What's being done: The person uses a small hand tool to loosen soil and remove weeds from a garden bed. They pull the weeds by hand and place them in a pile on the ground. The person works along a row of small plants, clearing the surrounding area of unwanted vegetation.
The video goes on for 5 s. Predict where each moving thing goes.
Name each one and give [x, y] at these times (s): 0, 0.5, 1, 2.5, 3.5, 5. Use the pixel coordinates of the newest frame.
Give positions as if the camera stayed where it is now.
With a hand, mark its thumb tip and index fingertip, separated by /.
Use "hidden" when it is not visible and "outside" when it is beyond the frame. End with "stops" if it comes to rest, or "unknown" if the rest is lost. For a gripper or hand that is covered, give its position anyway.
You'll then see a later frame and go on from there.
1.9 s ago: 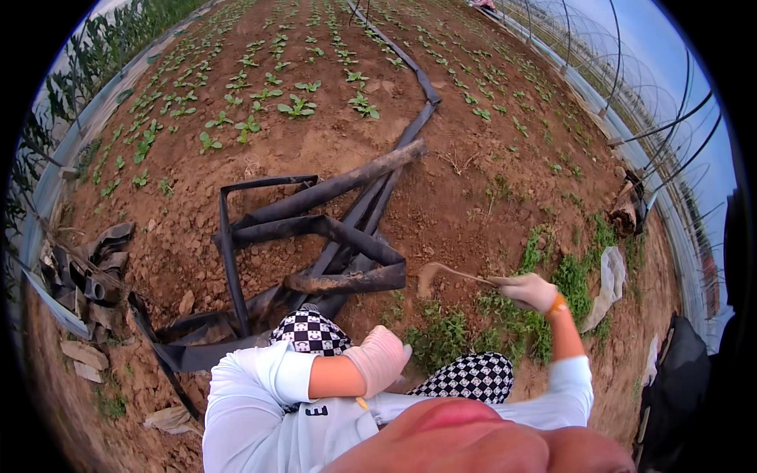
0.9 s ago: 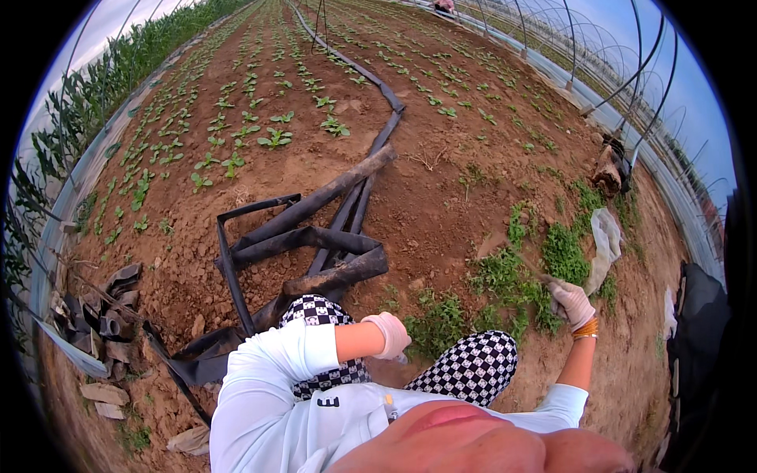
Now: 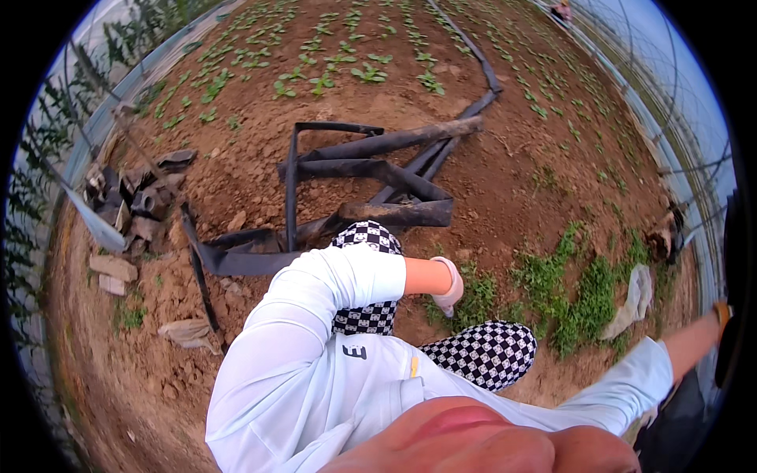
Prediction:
small metal hand hoe: [570, 206] [559, 250] [522, 221] [569, 321] [570, 332] [564, 328]
handful of green weeds: hidden hidden hidden [434, 263] [477, 260] [443, 235]
left hand: [450, 314]/[442, 300] [445, 338]/[444, 327] [478, 292]/[474, 285] [431, 274]/[428, 265] [479, 265]/[477, 260] [450, 235]/[447, 238]
right hand: [638, 209]/[644, 226] [587, 256]/[595, 266] [508, 242]/[502, 260] [557, 346]/[544, 346] [556, 358]/[544, 355] [557, 354]/[547, 353]

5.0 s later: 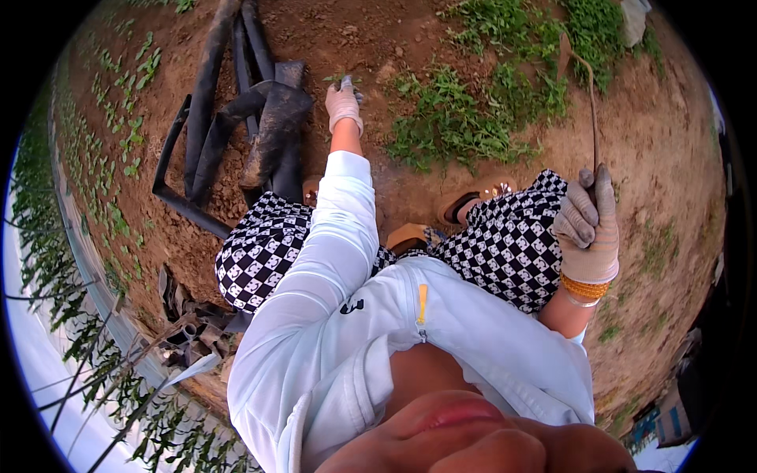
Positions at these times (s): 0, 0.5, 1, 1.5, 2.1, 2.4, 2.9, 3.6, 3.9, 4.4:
small metal hand hoe: [594, 118] [578, 116] [579, 113] [600, 135] [610, 141] [556, 107] [567, 87] [588, 78] [590, 14] [521, 4]
handful of green weeds: [343, 83] [409, 76] [425, 93] [369, 84] [384, 82] [336, 80] [380, 121] [359, 28] [490, 45] [496, 55]
left hand: [348, 76]/[351, 80] [425, 85]/[406, 77] [420, 101]/[422, 85] [366, 88]/[361, 77] [371, 80]/[370, 71] [329, 80]/[328, 79] [387, 144]/[372, 132] [397, 29]/[389, 46] [510, 65]/[511, 64] [482, 51]/[522, 62]
right hand: [607, 172]/[588, 180] [592, 160]/[567, 169] [598, 165]/[571, 181] [606, 187]/[591, 193] [617, 189]/[592, 195] [567, 154]/[541, 168] [564, 156]/[543, 167] [584, 146]/[562, 153] [538, 80]/[562, 75] [506, 86]/[534, 73]

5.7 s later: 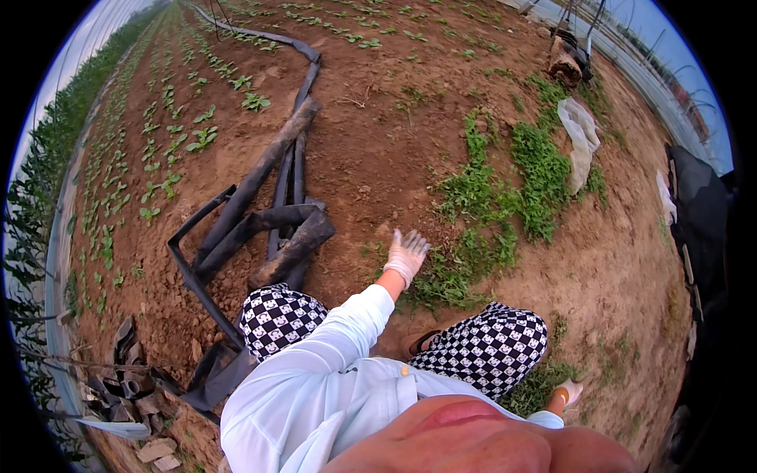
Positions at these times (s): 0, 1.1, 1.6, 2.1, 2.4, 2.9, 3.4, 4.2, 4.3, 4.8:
small metal hand hoe: hidden [564, 291] [521, 231] [421, 217] [412, 210] [412, 214] [409, 220] [404, 230] [376, 206] [397, 200]
left hand: [398, 230]/[419, 231] [379, 151]/[399, 165] [295, 222]/[334, 221] [244, 246]/[268, 227] [246, 239]/[266, 225] [254, 238]/[278, 225] [251, 243]/[280, 228] [239, 261]/[265, 246] [240, 259]/[268, 244] [234, 266]/[262, 251]
right hand: [571, 380]/[575, 384] [551, 306]/[553, 306] [520, 270]/[517, 258] [432, 235]/[434, 227] [424, 231]/[428, 221] [430, 234]/[429, 225] [381, 182]/[383, 176] [429, 247]/[422, 235] [396, 228]/[392, 214] [398, 232]/[404, 218]

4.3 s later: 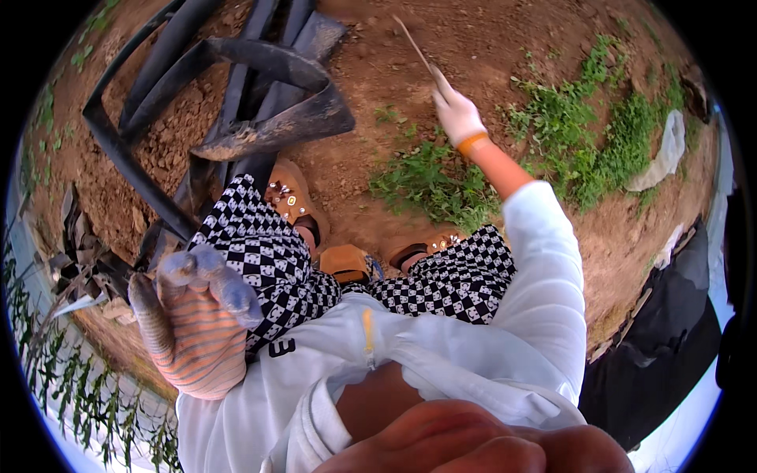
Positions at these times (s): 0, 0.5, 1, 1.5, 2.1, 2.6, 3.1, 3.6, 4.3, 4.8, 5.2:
small metal hand hoe: [418, 51] [454, 59] [574, 48] [562, 83] [557, 104] [552, 111] [490, 90] [451, 159] [425, 148] [423, 145] [433, 157]
left hand: [136, 296]/[179, 263] [131, 286]/[172, 252] [133, 292]/[177, 247] [149, 297]/[185, 251] [149, 290]/[197, 244] [156, 298]/[212, 260] [165, 307]/[217, 290] [161, 318]/[188, 320] [165, 331]/[188, 328] [149, 310]/[174, 307] [133, 295]/[176, 245]
right hand: [434, 95]/[437, 72] [434, 103]/[450, 84] [563, 56]/[571, 55] [554, 107]/[559, 99] [544, 140]/[550, 125] [547, 149]/[555, 130] [490, 117]/[492, 106] [466, 192]/[470, 188] [440, 186]/[445, 186] [438, 182]/[444, 182] [451, 192]/[453, 194]

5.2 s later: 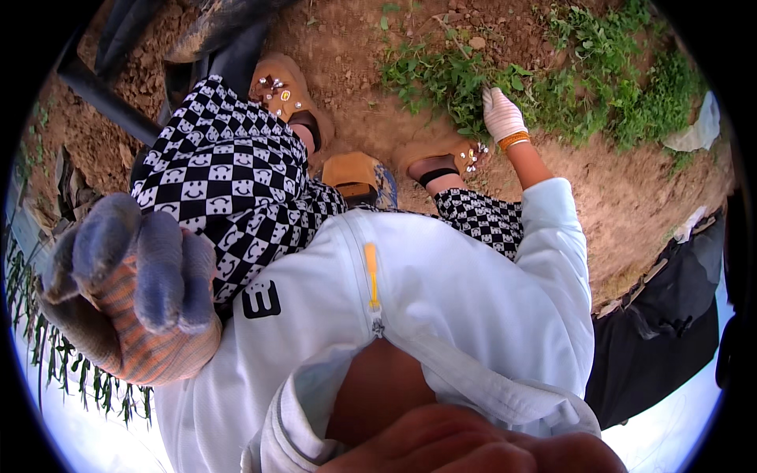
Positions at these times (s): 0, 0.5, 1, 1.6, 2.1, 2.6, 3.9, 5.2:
small metal hand hoe: [466, 57] [483, 74] [445, 54] [485, 84] [444, 62] [403, 45] [419, 69] [542, 58]
left hand: [48, 294]/[44, 218] [53, 304]/[60, 290] [51, 311]/[54, 291] [51, 304]/[59, 281] [46, 300]/[48, 272] [43, 301]/[48, 287] [38, 287]/[45, 272] unknown
right hand: [487, 98]/[488, 101] [502, 110]/[505, 110] [477, 89]/[482, 90] [512, 118]/[514, 117] [481, 95]/[488, 98] [439, 80]/[445, 80] [456, 98]/[462, 98] [551, 86]/[559, 95]

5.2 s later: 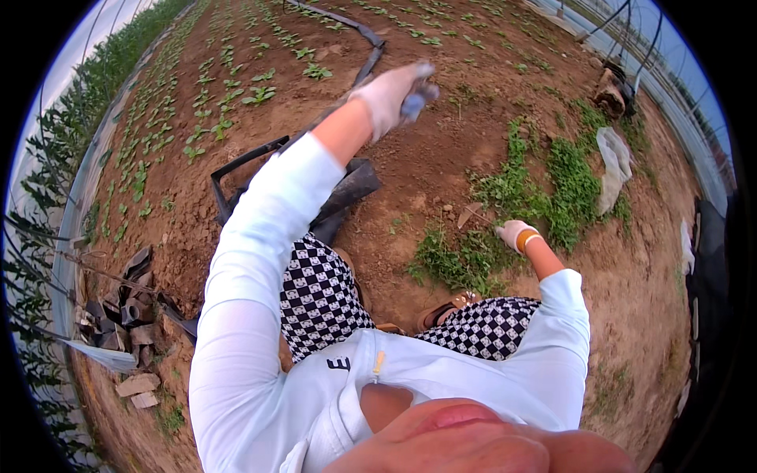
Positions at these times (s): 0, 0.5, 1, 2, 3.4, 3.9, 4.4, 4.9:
small metal hand hoe: [485, 218] [509, 235] [542, 257] [411, 282] [437, 255] [467, 232] [445, 243] [438, 258]
left hand: [432, 71]/[430, 80] [423, 189]/[433, 188] [399, 98]/[411, 108] [335, 195]/[379, 216] [357, 195]/[399, 228] [364, 191]/[404, 218] [288, 192]/[338, 191] [372, 109]/[411, 136]
right hand: [496, 229]/[507, 235] [517, 244]/[528, 250] [549, 265]/[549, 280] [436, 287]/[447, 291] [451, 262]/[460, 269] [473, 258]/[477, 260] [466, 280]/[466, 280] [471, 296]/[472, 294]

